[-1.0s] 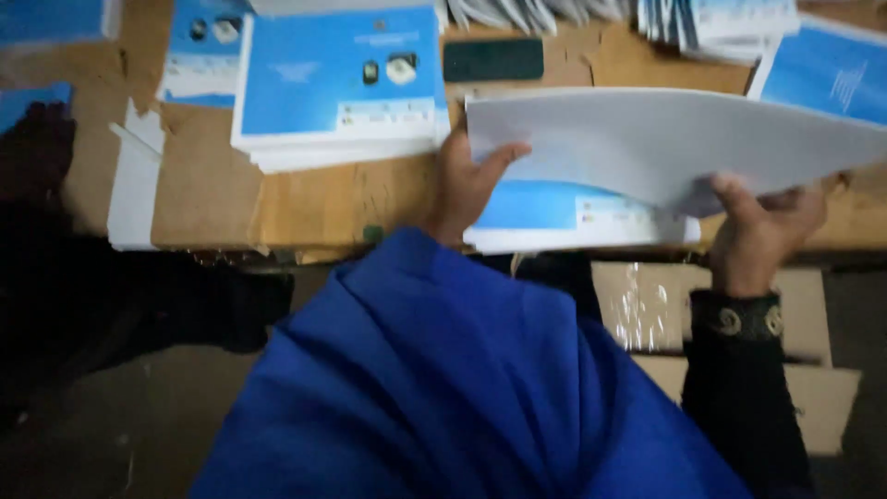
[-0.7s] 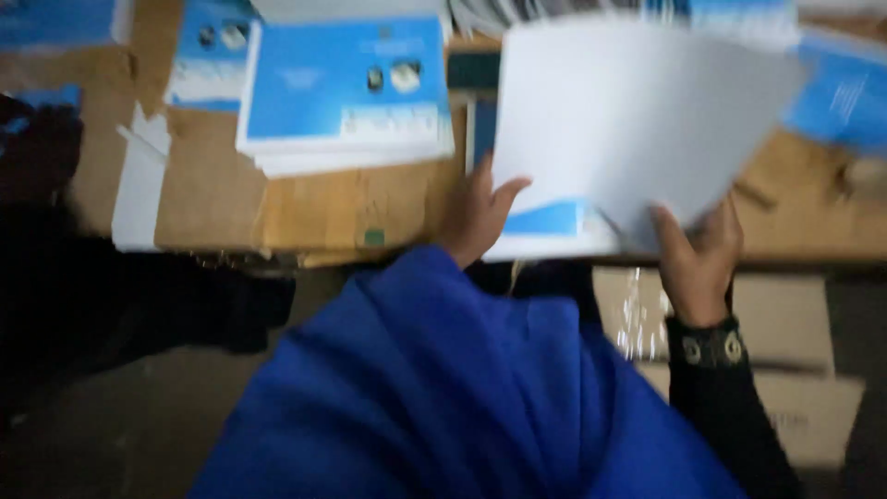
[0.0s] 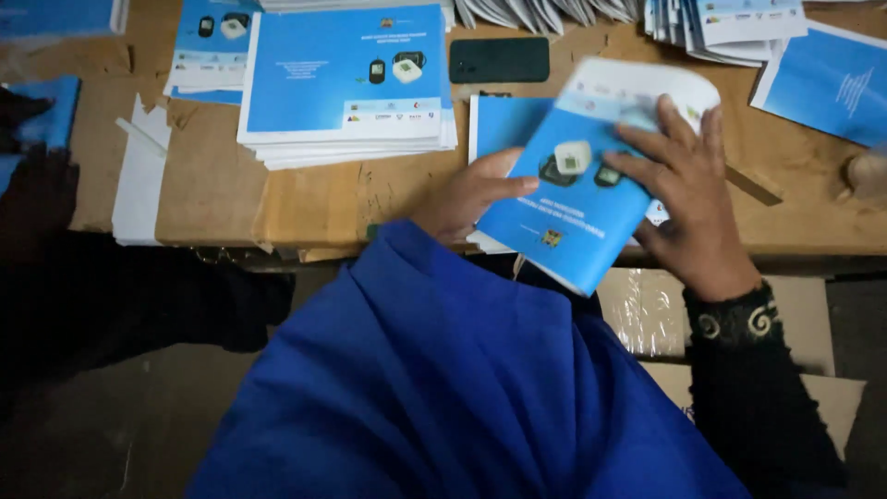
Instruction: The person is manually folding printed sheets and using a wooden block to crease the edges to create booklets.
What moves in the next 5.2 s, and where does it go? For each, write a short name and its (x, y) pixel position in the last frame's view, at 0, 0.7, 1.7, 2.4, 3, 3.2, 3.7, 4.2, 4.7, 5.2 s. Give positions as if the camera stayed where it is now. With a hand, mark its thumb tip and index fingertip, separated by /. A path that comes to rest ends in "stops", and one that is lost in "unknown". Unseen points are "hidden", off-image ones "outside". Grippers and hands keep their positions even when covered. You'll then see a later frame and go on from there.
blue printed booklet: (599, 173) (615, 202) (605, 192) (548, 178) (551, 183) (547, 181) (541, 165) (549, 183) (550, 178) (547, 175)
flat wooden creasing block: (748, 184) (748, 184) (748, 184) (748, 184) (748, 184) (716, 138) (568, 111) (570, 137) (730, 154) (742, 188)
left hand: (537, 183)/(553, 160) (579, 230)/(580, 196) (519, 154)/(527, 154) (488, 132)/(498, 132) (549, 198)/(507, 146) (552, 200)/(528, 139) (551, 203)/(524, 132) (550, 207)/(524, 139) (550, 202)/(525, 136) (545, 195)/(519, 130)
right hand: (628, 202)/(605, 165) (639, 201)/(670, 187) (646, 180)/(668, 171) (563, 170)/(559, 130) (710, 164)/(721, 124) (728, 155)/(741, 141) (602, 143)/(590, 130) (595, 154)/(585, 144) (748, 175)/(747, 157) (588, 199)/(607, 178)

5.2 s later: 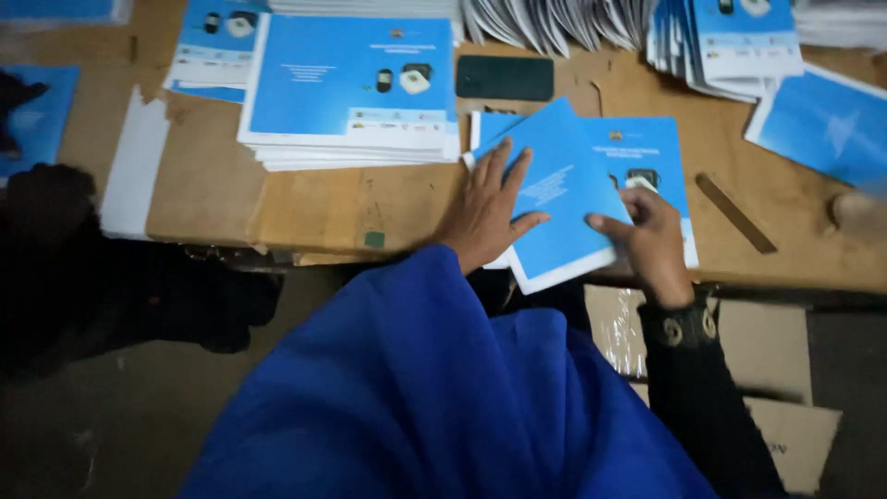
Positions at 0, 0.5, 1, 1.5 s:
blue printed booklet: (552, 194) (577, 220) (578, 239) (574, 241)
left hand: (549, 214)/(527, 149) (523, 168)/(520, 138) (510, 176)/(489, 170) (494, 175)/(489, 174)
right hand: (590, 220)/(610, 200) (630, 246)/(658, 249) (631, 254)/(663, 257) (634, 254)/(673, 251)

